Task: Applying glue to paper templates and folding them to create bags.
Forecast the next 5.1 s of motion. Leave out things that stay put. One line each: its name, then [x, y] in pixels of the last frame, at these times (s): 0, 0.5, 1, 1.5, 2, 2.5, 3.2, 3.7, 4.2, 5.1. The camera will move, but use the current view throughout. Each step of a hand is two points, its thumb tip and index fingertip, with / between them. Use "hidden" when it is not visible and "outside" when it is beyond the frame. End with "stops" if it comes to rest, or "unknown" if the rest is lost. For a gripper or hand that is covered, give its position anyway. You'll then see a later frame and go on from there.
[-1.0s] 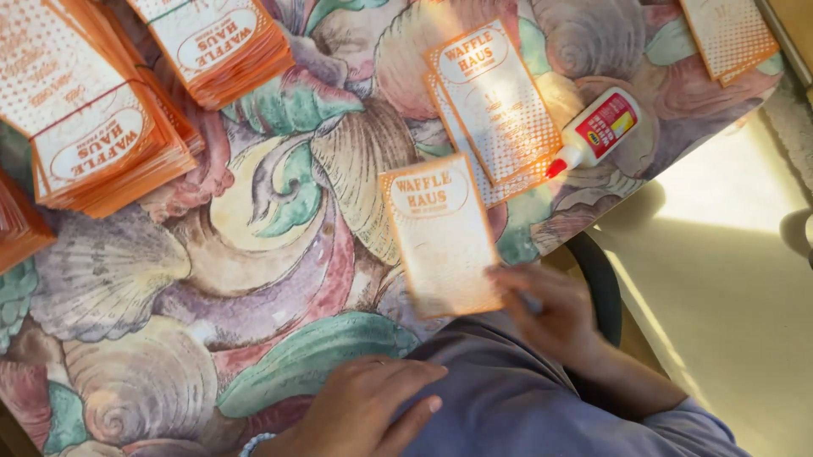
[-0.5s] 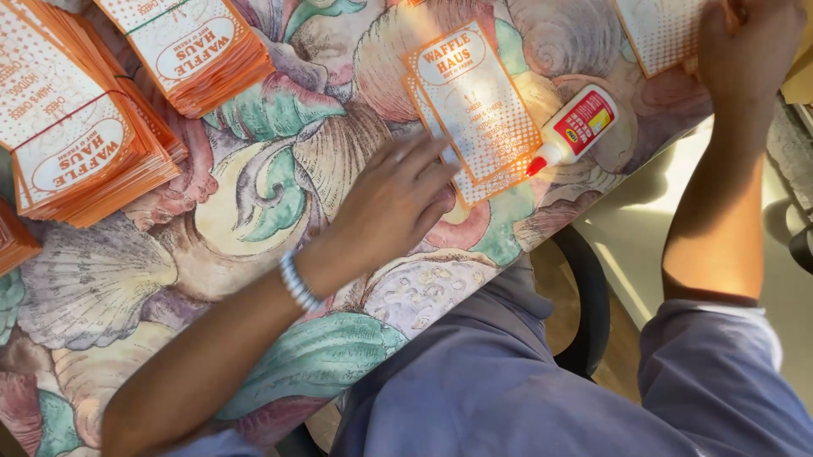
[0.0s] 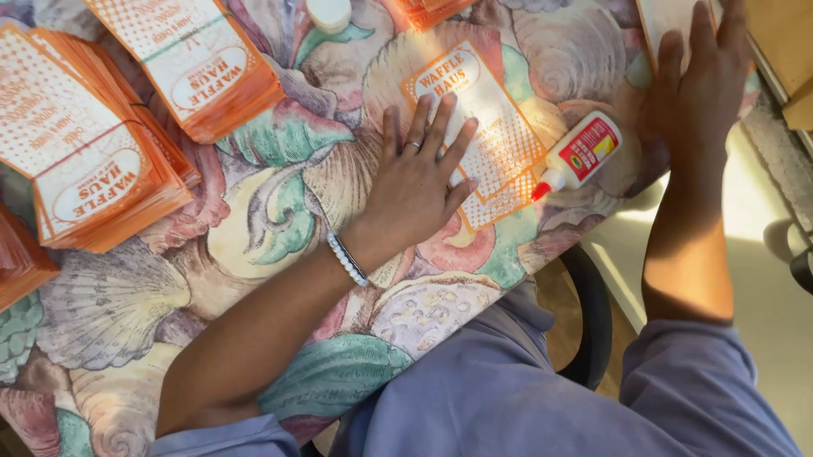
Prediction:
folded Waffle Haus paper bag: [677, 28] [670, 75] [670, 75] [670, 75] [670, 75] [670, 75] [670, 75] [670, 75] [670, 75] hidden
Waffle Haus paper template: [478, 119] [478, 119] [490, 108] [487, 104] [461, 151] [412, 164] [420, 160] [405, 171] [392, 173] [388, 177]
white glue bottle with red tip: [581, 152] [581, 152] [581, 152] [581, 152] [581, 152] [581, 152] [576, 169] [616, 199] [469, 280] [429, 277]
left hand: [477, 183]/[472, 119] [476, 176]/[432, 100] [479, 183]/[448, 103] [478, 182]/[440, 94] [433, 139]/[436, 135] [342, 200]/[347, 197] [425, 227]/[444, 175] [388, 268]/[421, 188] [388, 270]/[411, 189] [386, 272]/[411, 189]
right hand: [665, 40]/[688, 17] [507, 139]/[530, 82] [520, 121]/[538, 98] [536, 106]/[533, 100] [473, 202]/[490, 140] [471, 222]/[469, 172] [574, 138]/[651, 103] [622, 173]/[664, 165] [458, 260]/[490, 249] [434, 266]/[501, 241]

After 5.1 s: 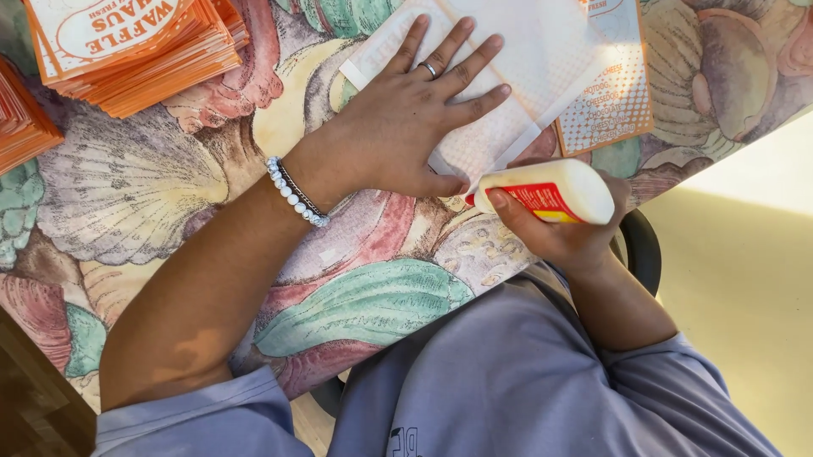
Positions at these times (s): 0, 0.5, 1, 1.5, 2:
white glue bottle with red tip: [544, 193] [544, 202] [572, 173] [627, 119] [647, 102]
right hand: [503, 195]/[598, 171] [504, 199]/[580, 180] [538, 162]/[658, 132] [589, 106]/[653, 104] [609, 96]/[664, 106]

